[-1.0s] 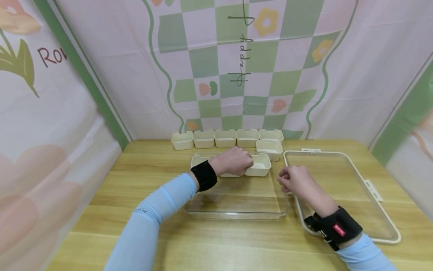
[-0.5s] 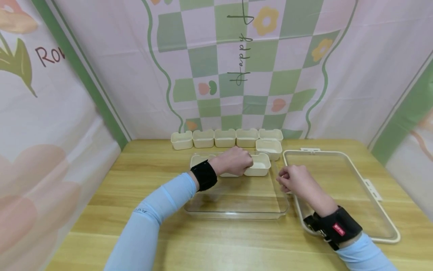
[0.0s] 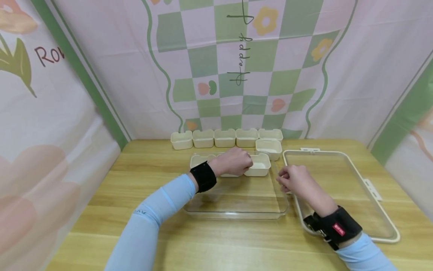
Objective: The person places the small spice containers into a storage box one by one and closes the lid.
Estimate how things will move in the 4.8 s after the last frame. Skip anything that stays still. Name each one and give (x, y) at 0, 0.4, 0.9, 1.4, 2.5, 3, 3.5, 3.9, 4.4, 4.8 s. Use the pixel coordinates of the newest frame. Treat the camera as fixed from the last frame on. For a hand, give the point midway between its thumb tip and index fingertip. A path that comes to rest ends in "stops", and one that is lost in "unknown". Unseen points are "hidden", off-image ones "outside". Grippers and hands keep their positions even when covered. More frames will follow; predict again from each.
left hand: (253, 166) (253, 166) (254, 166) (253, 166) (256, 165) (261, 150) (263, 143) (265, 145) (267, 149) (267, 150)

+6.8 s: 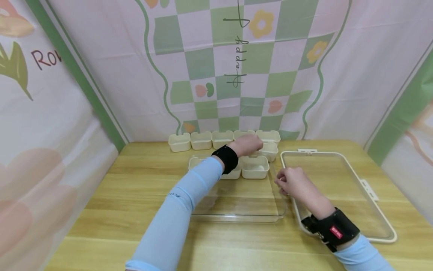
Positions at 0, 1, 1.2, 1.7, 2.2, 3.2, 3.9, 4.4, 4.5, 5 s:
small cream spice container: (266, 151) (260, 145) (258, 143) (249, 141) (243, 142) (228, 151) (219, 159) (213, 167) (211, 168) (208, 174)
left hand: (263, 148) (259, 143) (255, 142) (245, 141) (238, 144) (224, 156) (213, 165) (206, 174) (205, 176) (201, 181)

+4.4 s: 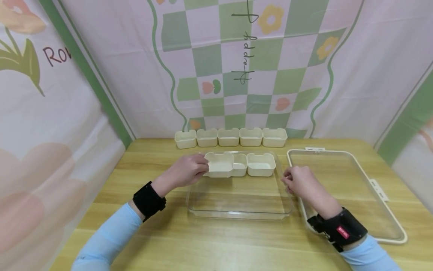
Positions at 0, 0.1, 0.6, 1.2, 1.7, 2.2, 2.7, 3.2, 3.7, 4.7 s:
small cream spice container: (219, 164) (218, 166) (215, 171) (211, 177) (210, 180) (209, 181) stops
left hand: (213, 171) (212, 173) (208, 178) (204, 183) stops

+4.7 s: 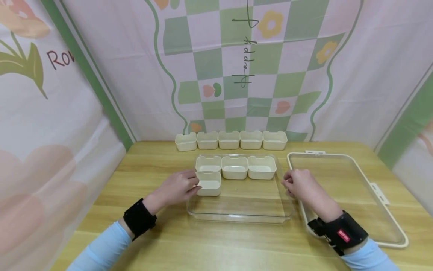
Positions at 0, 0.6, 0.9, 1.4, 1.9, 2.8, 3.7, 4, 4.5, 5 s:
left hand: (206, 188) (201, 159) (199, 153) (199, 144) (197, 140) (193, 143) (189, 144) (190, 144) (188, 143) (188, 141)

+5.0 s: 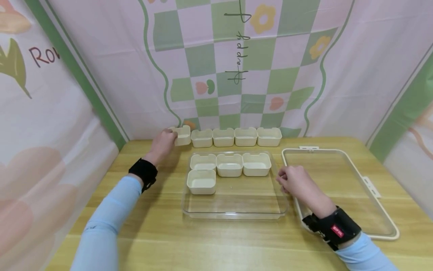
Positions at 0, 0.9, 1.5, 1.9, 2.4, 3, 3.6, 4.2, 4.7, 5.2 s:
small cream spice container: (180, 135) (187, 134) (190, 136) (193, 139) (200, 142) (207, 150) (215, 157) (224, 164) (231, 169) (233, 175)
left hand: (182, 139) (190, 139) (192, 144) (195, 146) (201, 151) (207, 158) (213, 167) (219, 172) (228, 177) (230, 181)

